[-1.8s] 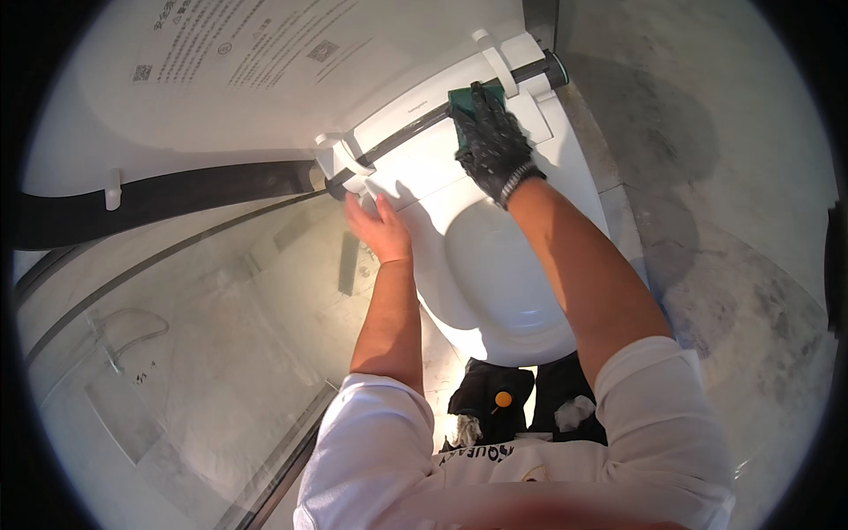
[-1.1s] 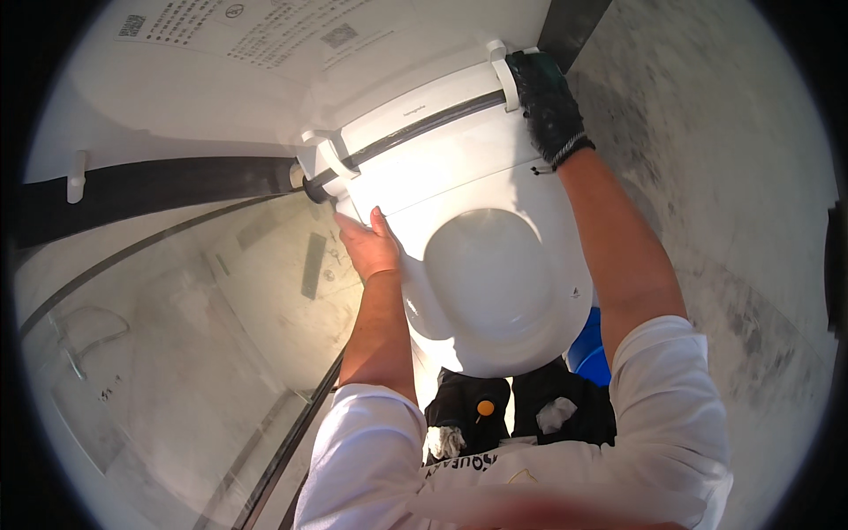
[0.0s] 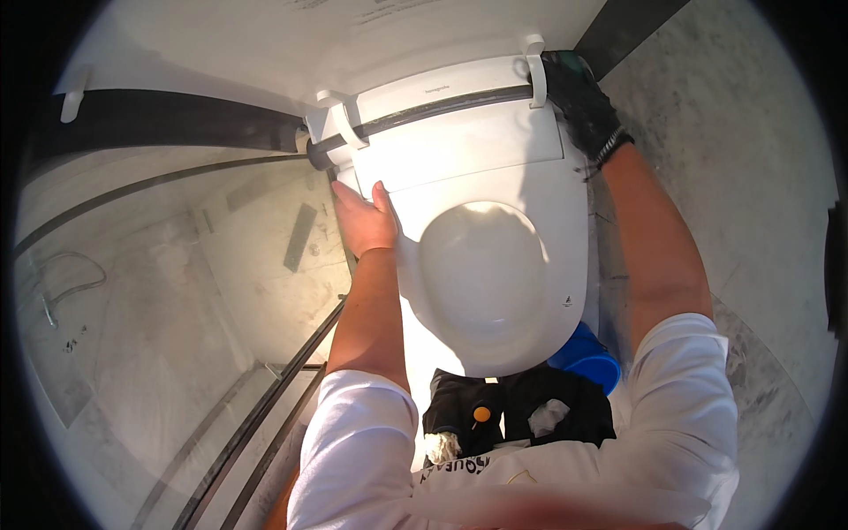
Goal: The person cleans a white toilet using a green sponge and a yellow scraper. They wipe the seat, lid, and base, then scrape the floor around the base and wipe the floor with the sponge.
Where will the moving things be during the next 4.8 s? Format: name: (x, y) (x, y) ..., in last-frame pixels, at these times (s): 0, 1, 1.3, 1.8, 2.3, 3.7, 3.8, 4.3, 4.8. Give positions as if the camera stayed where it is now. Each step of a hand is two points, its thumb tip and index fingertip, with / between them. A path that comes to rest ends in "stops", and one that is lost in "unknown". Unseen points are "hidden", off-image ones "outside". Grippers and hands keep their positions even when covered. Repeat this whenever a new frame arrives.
green sponge: (564, 64) (484, 110) (492, 64) (415, 90) (473, 80) (554, 46) (556, 43) (557, 31) (491, 67)
left hand: (379, 187)/(333, 186) (394, 185)/(346, 185) (395, 188)/(350, 187) (394, 190)/(351, 186) (395, 189)/(350, 187) (392, 191)/(344, 186) (395, 190)/(346, 185) stops
right hand: (556, 87)/(536, 70) (467, 98)/(459, 116) (473, 72)/(500, 62) (397, 87)/(405, 79) (473, 57)/(473, 56) (539, 63)/(552, 51) (549, 41)/(543, 40) (530, 47)/(526, 28) (480, 77)/(481, 60)

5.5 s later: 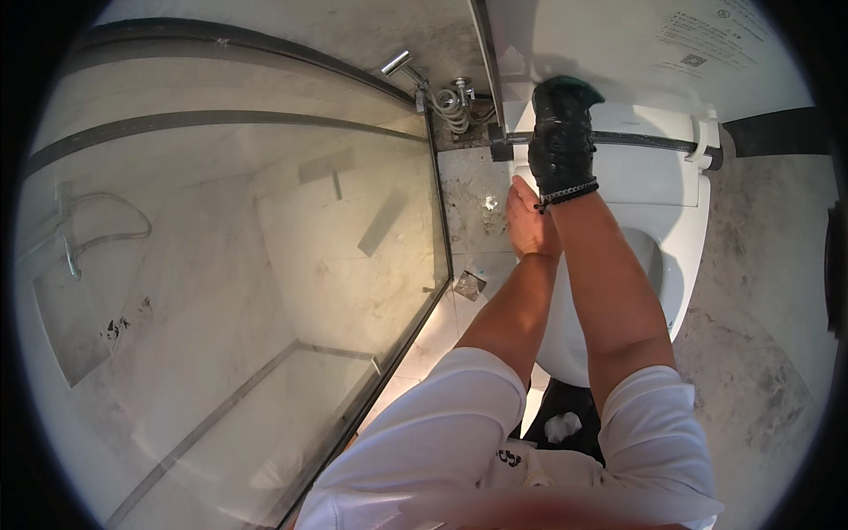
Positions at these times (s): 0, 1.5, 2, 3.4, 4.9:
green sponge: (575, 90) (710, 184) (649, 350) (665, 299) (673, 309)
left hand: (557, 203)/(511, 179) (503, 276)/(478, 256) (489, 280)/(485, 272) (532, 244)/(503, 221) (488, 312)/(465, 293)
right hand: (545, 113)/(541, 94) (670, 182)/(687, 157) (604, 362)/(629, 335) (664, 292)/(692, 283) (665, 323)/(650, 304)

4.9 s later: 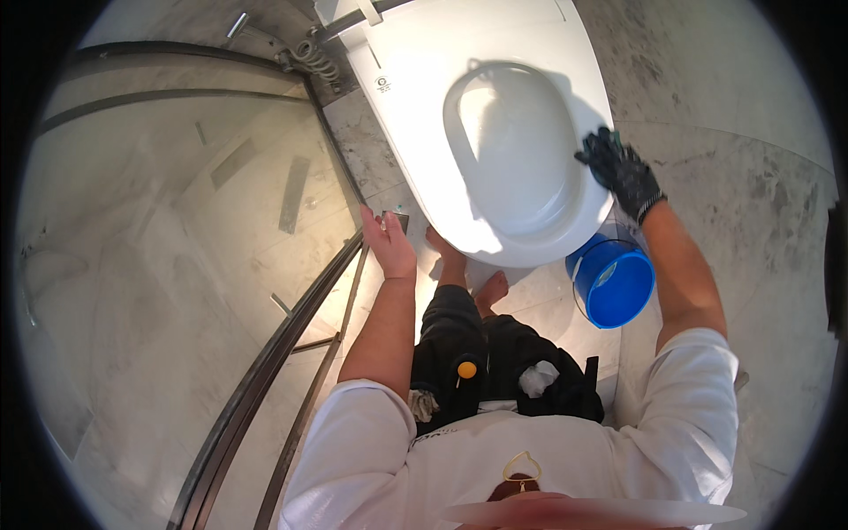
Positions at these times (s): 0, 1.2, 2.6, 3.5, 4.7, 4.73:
green sponge: (607, 146) (513, 92) (529, 243) (407, 147) (623, 139) (626, 143)
left hand: (389, 214)/(362, 206) (410, 177)/(381, 170) (421, 138)/(394, 146) (401, 242)/(373, 241) unknown
right hand: (606, 166)/(578, 149) (514, 85)/(514, 77) (533, 225)/(523, 216) (421, 156)/(406, 140) (624, 119)/(612, 127) (628, 129)/(616, 134)

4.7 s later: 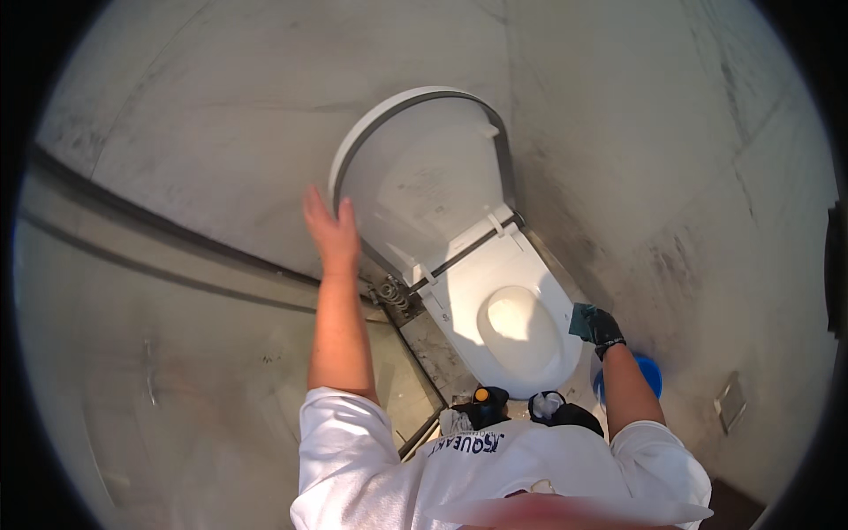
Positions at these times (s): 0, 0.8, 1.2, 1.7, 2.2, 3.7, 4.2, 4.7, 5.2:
green sponge: (584, 321) (618, 295) (641, 303) (644, 309) (648, 319) (702, 405) (698, 396) (708, 374) (690, 395)
white toilet lid: (419, 175) (495, 246) (490, 294) (496, 309) (494, 316) (480, 288) stops
left hand: (349, 204)/(313, 190) (433, 319)/(420, 289) (459, 376)/(453, 351) (480, 400)/(480, 376) (481, 400)/(484, 373) (417, 302)/(411, 294) (420, 301)/(411, 294) (422, 321)/(415, 322) (416, 375)/(405, 376)
right hand: (582, 312)/(579, 317) (626, 302)/(622, 297) (629, 307)/(625, 302) (629, 311)/(624, 307) (632, 317)/(631, 317) (677, 381)/(675, 385) (667, 381)/(668, 384) (668, 354)/(666, 364) (665, 369)/(659, 379)

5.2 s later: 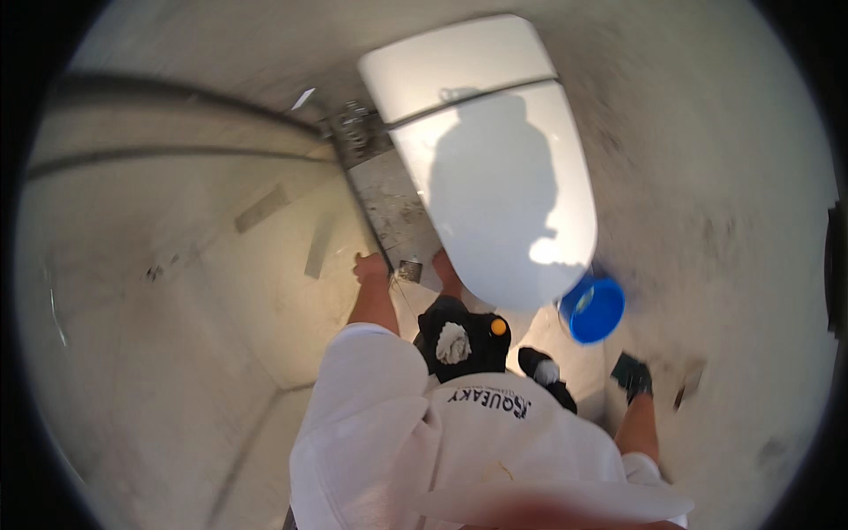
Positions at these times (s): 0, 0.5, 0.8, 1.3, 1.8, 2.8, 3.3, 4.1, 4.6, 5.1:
green sponge: (627, 371) (565, 383) (562, 391) (553, 345) (553, 345) (553, 345) (550, 350) (509, 312) (585, 393) (580, 337)
left hand: (374, 254)/(358, 250) (371, 239)/(350, 223) (398, 227)/(378, 201) (405, 212)/(385, 179) (363, 194)/(341, 176) (497, 221)/(516, 209) (487, 213)/(509, 201) (495, 227)/(514, 207) (568, 365)/(576, 365) (565, 328)/(563, 320)
right hand: (632, 360)/(622, 363) (584, 391)/(577, 392) (580, 404)/(577, 405) (557, 408)/(562, 409) (582, 393)/(588, 392) (541, 349)/(543, 349) (538, 342)/(539, 348) (492, 317)/(490, 315) (581, 399)/(585, 395) (612, 504)/(615, 510)

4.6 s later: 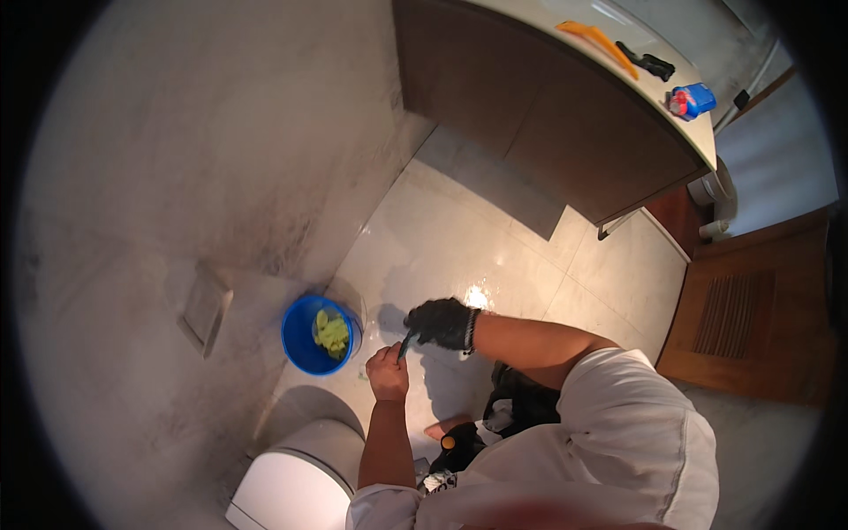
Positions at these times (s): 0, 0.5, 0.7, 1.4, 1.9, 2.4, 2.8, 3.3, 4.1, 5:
green sponge: (405, 343) (366, 358) (371, 395) (350, 452) (350, 442) (363, 448) (374, 462) (388, 480) stops
yellow scraper: (602, 44) (591, 38) (575, 48) (400, 370) (383, 352) (390, 352) (377, 361) (366, 414) (368, 447) (367, 443)
left hand: (401, 356)/(396, 344) (371, 373)/(368, 372) (379, 407)/(370, 403) (367, 458)/(357, 449) (366, 449)/(356, 443) (378, 450)/(372, 447) (364, 422)/(350, 414) (342, 484)/(315, 487) (355, 493)/(322, 493) (356, 494)/(325, 493)
right hand: (422, 333)/(415, 326) (597, 41)/(600, 25) (583, 57)/(588, 44) (407, 370)/(393, 364) (395, 349)/(379, 342) (404, 351)/(384, 342) (383, 356)/(374, 352) (357, 412)/(360, 414) (355, 440)/(360, 441) (354, 437)/(358, 436)

